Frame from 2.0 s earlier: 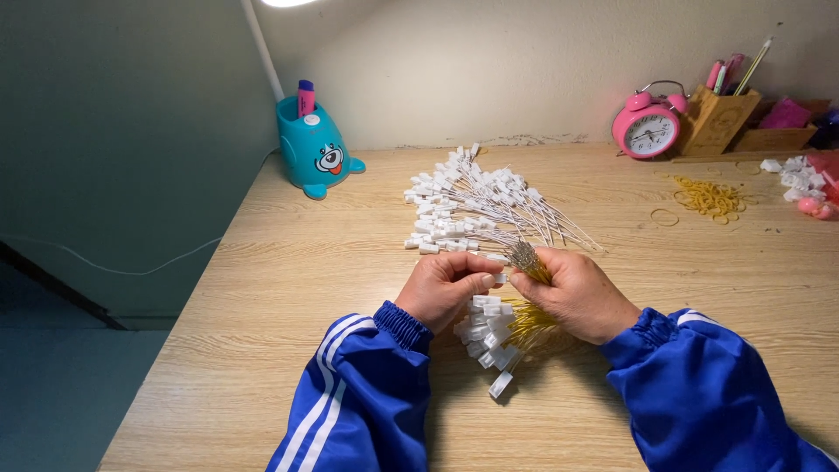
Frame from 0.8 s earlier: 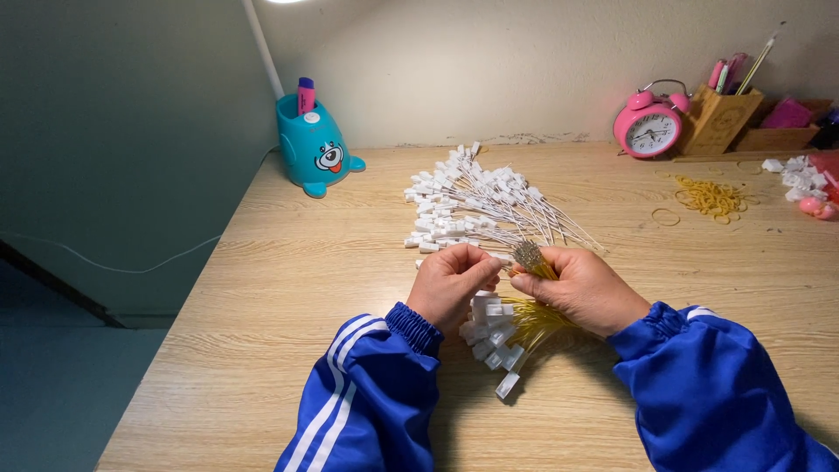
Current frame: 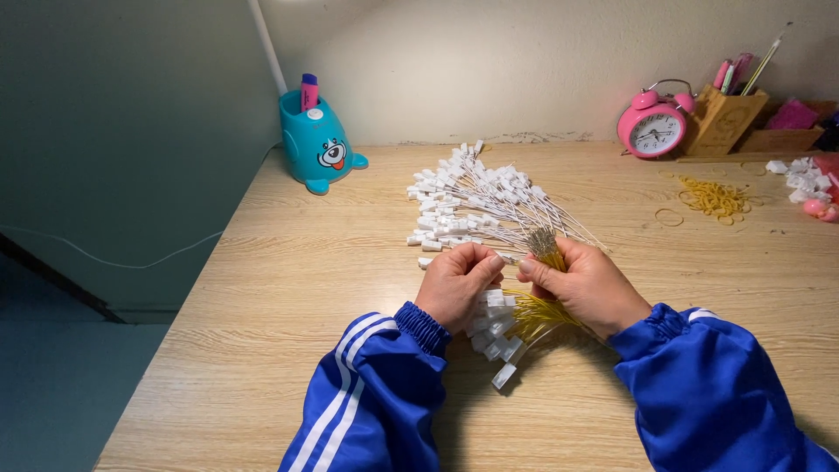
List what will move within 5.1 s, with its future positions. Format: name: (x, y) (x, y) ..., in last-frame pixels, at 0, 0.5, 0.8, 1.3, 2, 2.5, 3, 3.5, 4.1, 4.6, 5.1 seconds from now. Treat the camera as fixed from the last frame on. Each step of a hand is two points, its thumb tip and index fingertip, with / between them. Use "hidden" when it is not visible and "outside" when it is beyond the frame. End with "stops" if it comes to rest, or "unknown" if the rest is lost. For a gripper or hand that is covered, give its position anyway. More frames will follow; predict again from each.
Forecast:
white wire with plastic connector: (425, 262) (425, 262) (425, 262) (443, 259) (497, 264) (500, 271) (504, 273) (507, 275) (509, 277) (515, 263) (514, 266)
left hand: (502, 260)/(502, 265) (500, 263)/(500, 268) (438, 243)/(442, 237) (437, 262)/(438, 255) (490, 265)/(495, 258) (494, 272)/(500, 265) (500, 275)/(504, 268) (502, 276)/(505, 268) (508, 278)/(509, 270) (512, 267)/(512, 252) (508, 265)/(504, 263)
right hand: (519, 263)/(523, 265) (507, 266)/(513, 264) (518, 270)/(519, 272) (519, 282)/(521, 291) (522, 270)/(533, 275) (523, 274)/(535, 274) (526, 270)/(533, 277) (525, 269)/(526, 277) (524, 272)/(527, 281) (512, 277)/(511, 281) (520, 278)/(523, 284)

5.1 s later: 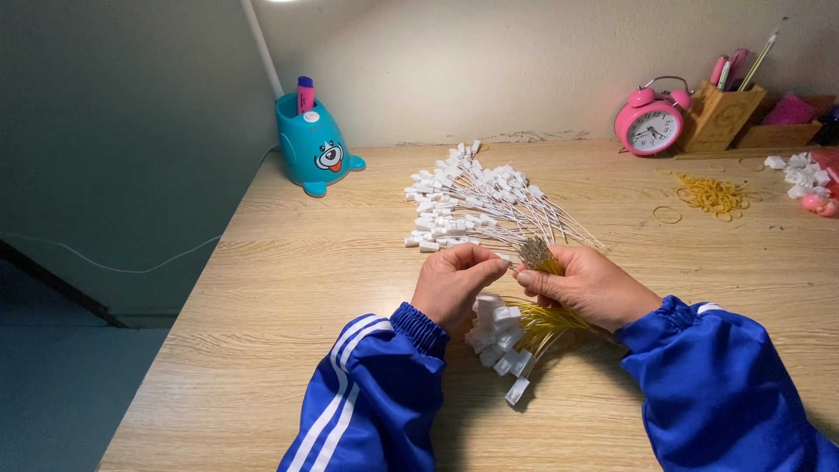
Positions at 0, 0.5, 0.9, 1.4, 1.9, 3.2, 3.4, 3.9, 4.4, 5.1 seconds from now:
bundle of yellow wires with white connectors: (534, 320) (541, 316) (544, 319) (538, 333) (546, 340) (542, 325) stops
white wire with plastic connector: (499, 256) (499, 256) (503, 264) (497, 271) (492, 279) (497, 280) (496, 280) (503, 283) (509, 281) (513, 282)
left hand: (505, 265)/(501, 262) (477, 253)/(482, 247) (491, 266)/(495, 267) (486, 277)/(484, 272) (480, 274)/(477, 272) (490, 273)/(495, 272) (488, 274)/(494, 274) (497, 277)/(499, 277) (503, 273)/(506, 273) (507, 278)/(508, 274)
right hand: (517, 278)/(520, 284) (520, 276)/(532, 282) (521, 284)/(516, 272) (519, 297)/(515, 296) (525, 305)/(521, 305) (534, 282)/(533, 284) (534, 281)/(533, 283) (542, 283)/(531, 278) (532, 279)/(525, 279) (530, 280)/(531, 285)

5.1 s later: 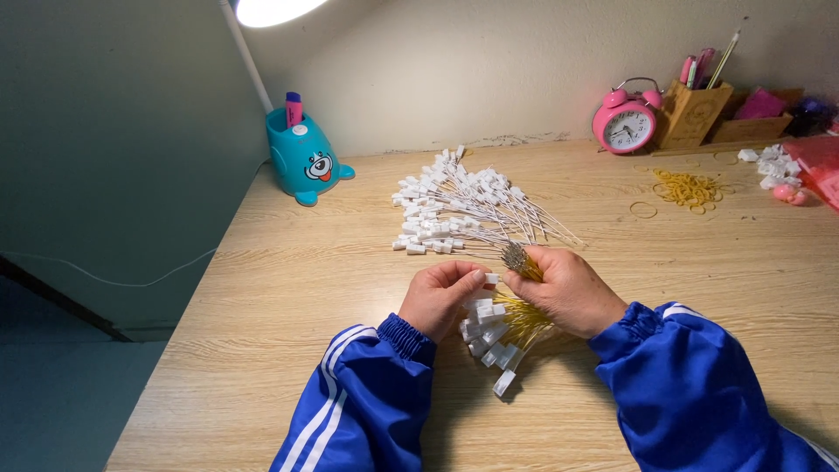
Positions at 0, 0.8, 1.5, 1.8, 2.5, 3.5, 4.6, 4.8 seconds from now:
bundle of yellow wires with white connectors: (518, 316) (521, 322) (522, 325) (528, 329) (521, 349) stops
white wire with plastic connector: hidden hidden (436, 282) (436, 282) (448, 281) (481, 289) (498, 301) (500, 302)
left hand: (488, 275)/(490, 271) (510, 278)/(508, 266) (494, 275)/(498, 281) (493, 278)/(495, 283) (444, 285)/(441, 276) (478, 285)/(483, 278) (496, 299)/(498, 289) (497, 301)/(501, 291)
right hand: (507, 276)/(508, 281) (496, 294)/(501, 296) (510, 296)/(507, 288) (521, 292)/(517, 284) (511, 300)/(509, 301) (520, 299)/(526, 300) (518, 305)/(517, 307) (517, 306)/(515, 306)

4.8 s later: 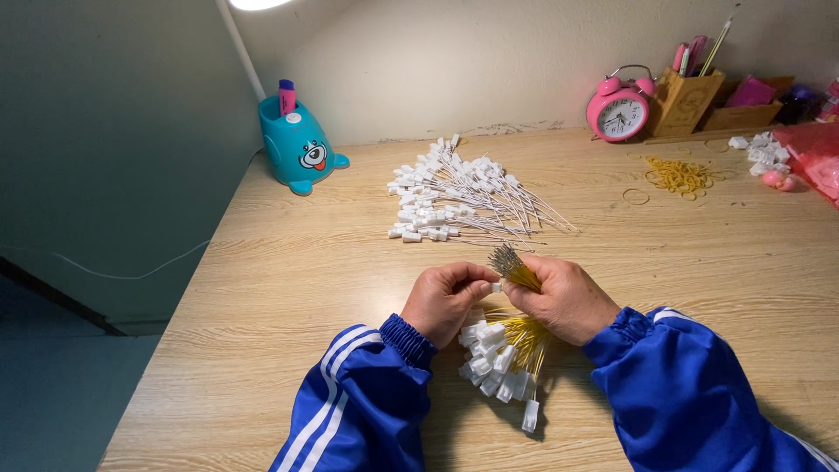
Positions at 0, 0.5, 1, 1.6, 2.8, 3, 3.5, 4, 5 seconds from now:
left hand: (493, 287)/(497, 277) (493, 287)/(493, 278) (496, 271)/(494, 270) (502, 273)/(497, 270) (432, 241)/(433, 228) (438, 238)/(435, 245) (435, 243)/(439, 241) (475, 273)/(480, 259) (477, 274)/(484, 262)
right hand: (512, 291)/(510, 291) (495, 290)/(494, 296) (491, 281)/(499, 291) (495, 290)/(497, 282) (513, 283)/(510, 277) (511, 283)/(509, 279) (511, 280)/(509, 279) (513, 282)/(513, 278) (510, 279)/(523, 278)

